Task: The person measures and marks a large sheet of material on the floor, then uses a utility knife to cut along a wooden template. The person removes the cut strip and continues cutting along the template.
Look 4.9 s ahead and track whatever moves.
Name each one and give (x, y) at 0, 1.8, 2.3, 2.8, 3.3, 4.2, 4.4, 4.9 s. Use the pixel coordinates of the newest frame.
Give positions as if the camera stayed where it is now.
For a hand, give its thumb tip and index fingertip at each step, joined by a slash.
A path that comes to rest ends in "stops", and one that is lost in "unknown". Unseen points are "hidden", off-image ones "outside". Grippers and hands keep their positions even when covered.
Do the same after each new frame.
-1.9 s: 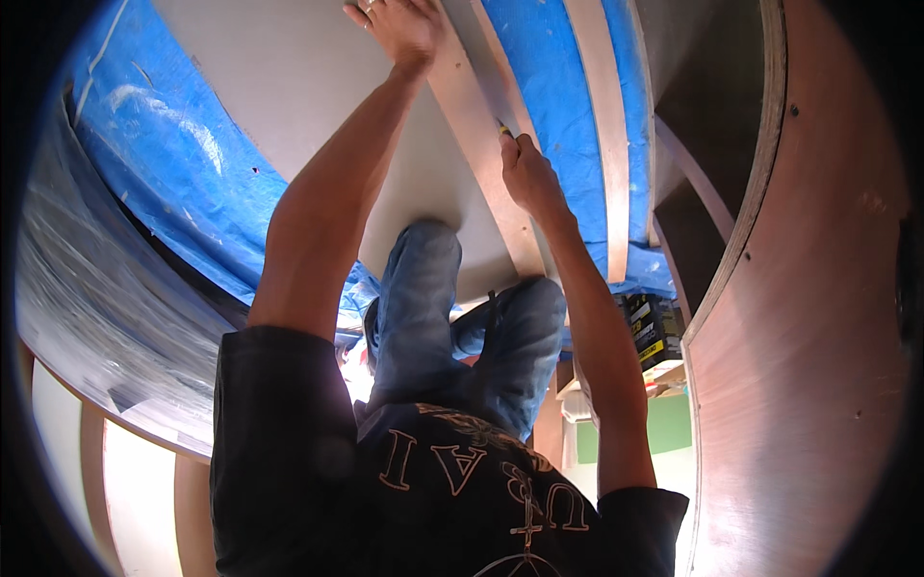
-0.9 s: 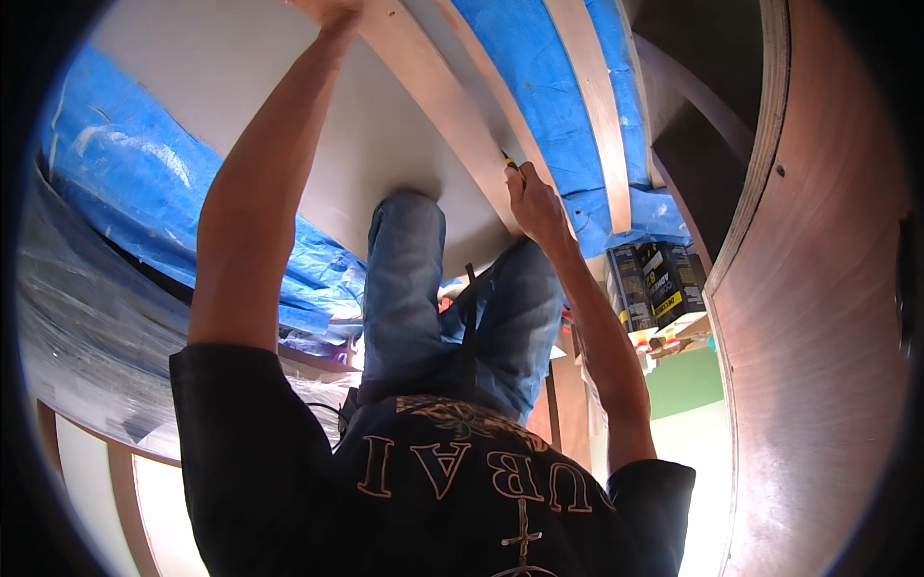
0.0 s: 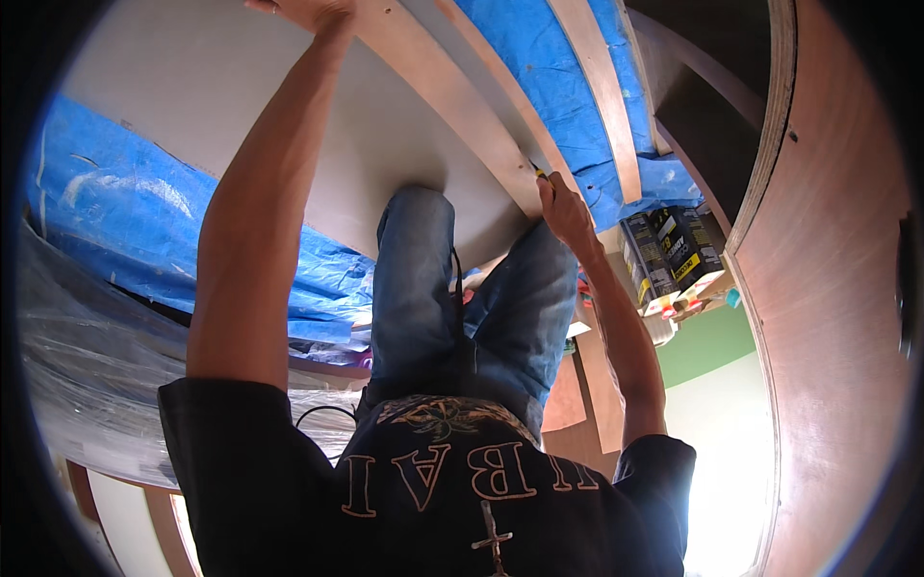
yellow utility knife: (540, 175) (559, 219) (574, 246) (582, 262) (496, 86) (416, 9) (418, 12) (476, 82)
right hand: (542, 181)/(550, 187) (558, 223)/(564, 224) (573, 249)/(577, 248) (581, 264)/(584, 263) (505, 100)/(505, 99) (417, 15)/(432, 23) (420, 19)/(436, 30) (471, 86)/(486, 94)

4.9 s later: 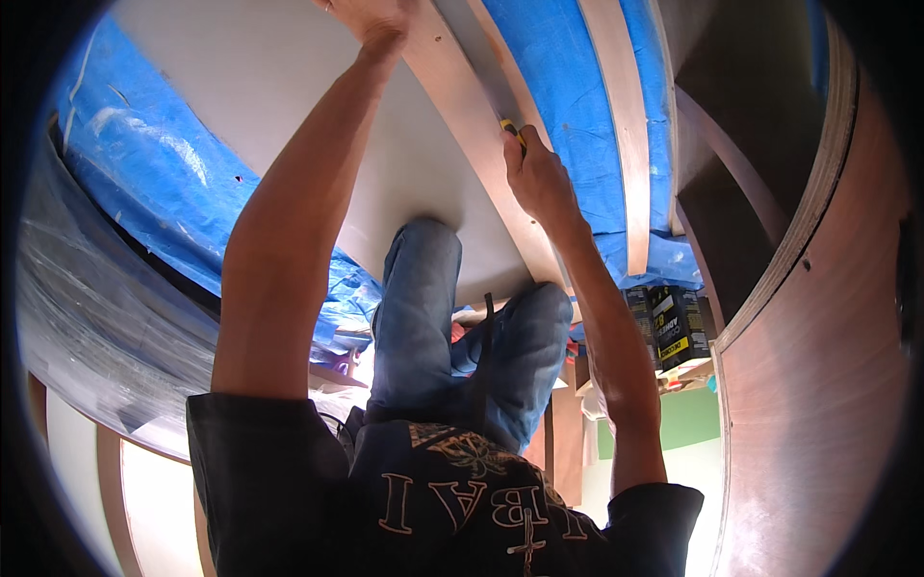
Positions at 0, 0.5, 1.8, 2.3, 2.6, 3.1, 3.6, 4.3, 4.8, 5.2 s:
yellow utility knife: (510, 130) (531, 182) (561, 278) (569, 305) (570, 311) (572, 309) (475, 23) outside outside (486, 58)
right hand: (504, 134)/(516, 144) (527, 190)/(537, 197) (559, 283)/(565, 283) (566, 306)/(571, 306) (568, 313)/(569, 312) (570, 313)/(571, 315) (479, 38)/(487, 52) outside outside/(466, 22) (465, 61)/(490, 74)

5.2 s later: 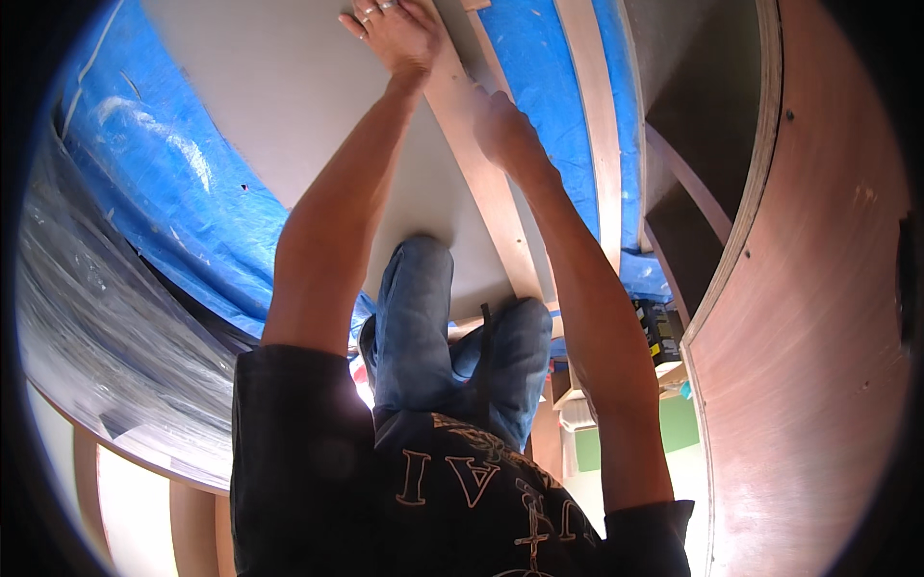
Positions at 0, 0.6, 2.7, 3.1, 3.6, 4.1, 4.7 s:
yellow utility knife: (488, 95) (517, 206) (547, 327) (559, 292) outside outside (478, 79)
left hand: outside outside outside outside outside outside (404, 2)/outside
right hand: (471, 97)/(489, 110) (509, 212)/(519, 217) (543, 332)/(549, 332) (557, 295)/(557, 295) outside/(454, 5) (430, 20)/(442, 3) (459, 87)/(478, 96)

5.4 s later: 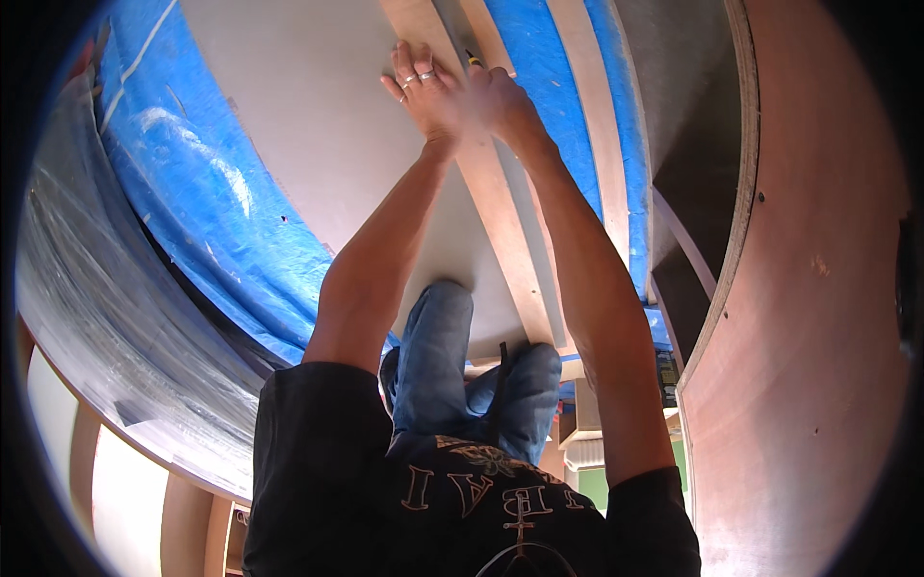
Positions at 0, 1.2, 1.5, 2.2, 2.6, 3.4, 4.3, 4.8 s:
yellow utility knife: (475, 63) (523, 209) (539, 165) (550, 177) (492, 39) outside (453, 32) (484, 95)
long narrow gray laminate strip: (515, 180) (515, 180) (499, 136) (492, 117) (478, 79) stops
right hand: (472, 95)/(479, 85) (514, 217)/(528, 217) (516, 178)/(547, 168) (536, 187)/(550, 182) (487, 49)/(500, 53) outside (449, 66)/(455, 56) (473, 109)/(481, 105)

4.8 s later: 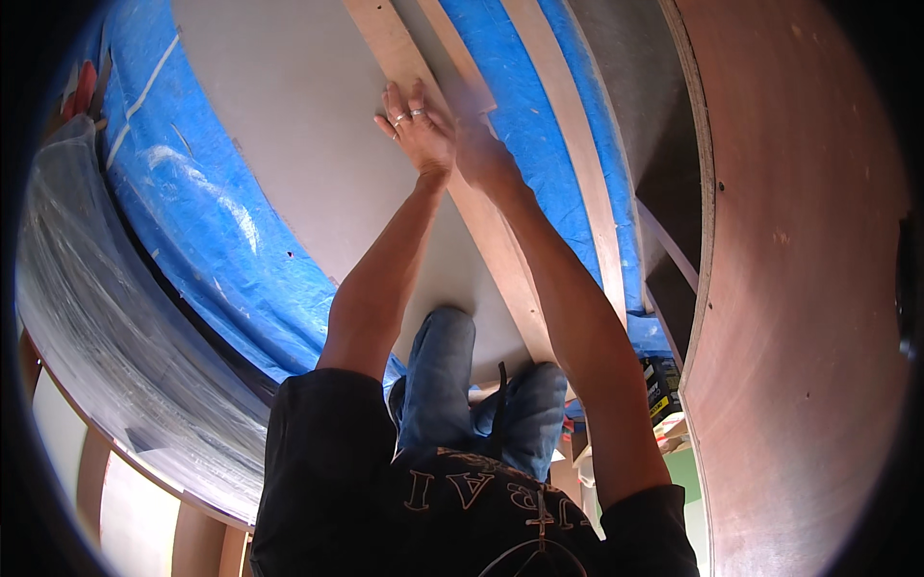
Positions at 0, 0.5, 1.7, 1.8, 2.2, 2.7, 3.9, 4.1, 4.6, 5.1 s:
yellow utility knife: (471, 127) (531, 155) (486, 196) (484, 193) (490, 201) (486, 214) outside outside outside outside
long narrow gray laminate strip: (456, 89) (466, 117) (456, 60) stops
left hand: (425, 108)/(420, 80) (423, 110)/(418, 82) (439, 115)/(423, 85) (436, 115)/(423, 88) outside outside outside outside outside outside
right hand: (461, 142)/(469, 137) (508, 171)/(533, 156) (474, 206)/(492, 191) (475, 207)/(492, 194) (483, 208)/(497, 194) (480, 220)/(493, 211) outside outside outside outside

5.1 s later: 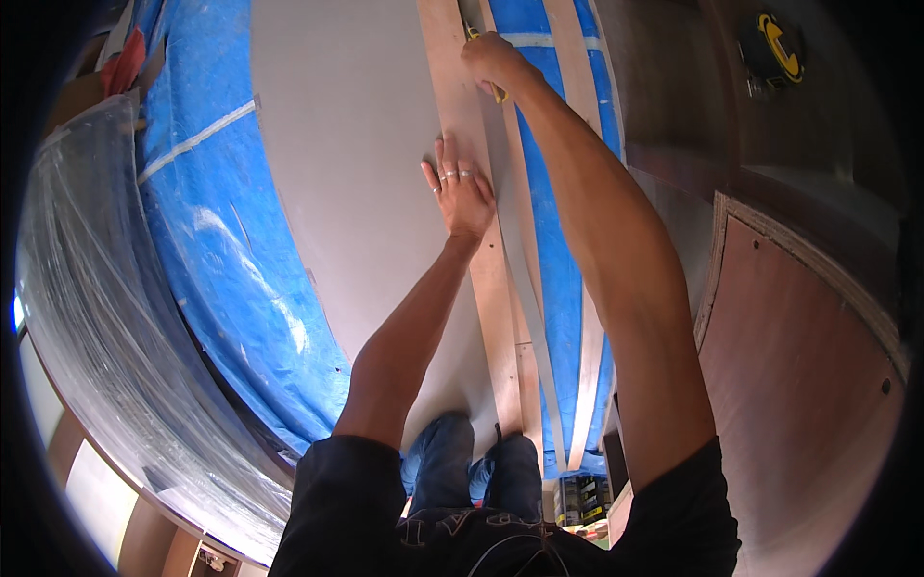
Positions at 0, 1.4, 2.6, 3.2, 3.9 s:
yellow utility knife: (476, 43) (500, 188) (565, 204) (492, 38) outside
long narrow gray laminate strip: (510, 216) (510, 216) (522, 191) (502, 193) (502, 193)
right hand: (494, 91)/(485, 80) (493, 213)/(502, 193) (544, 224)/(550, 211) (488, 51)/(503, 49) (475, 19)/(474, 17)

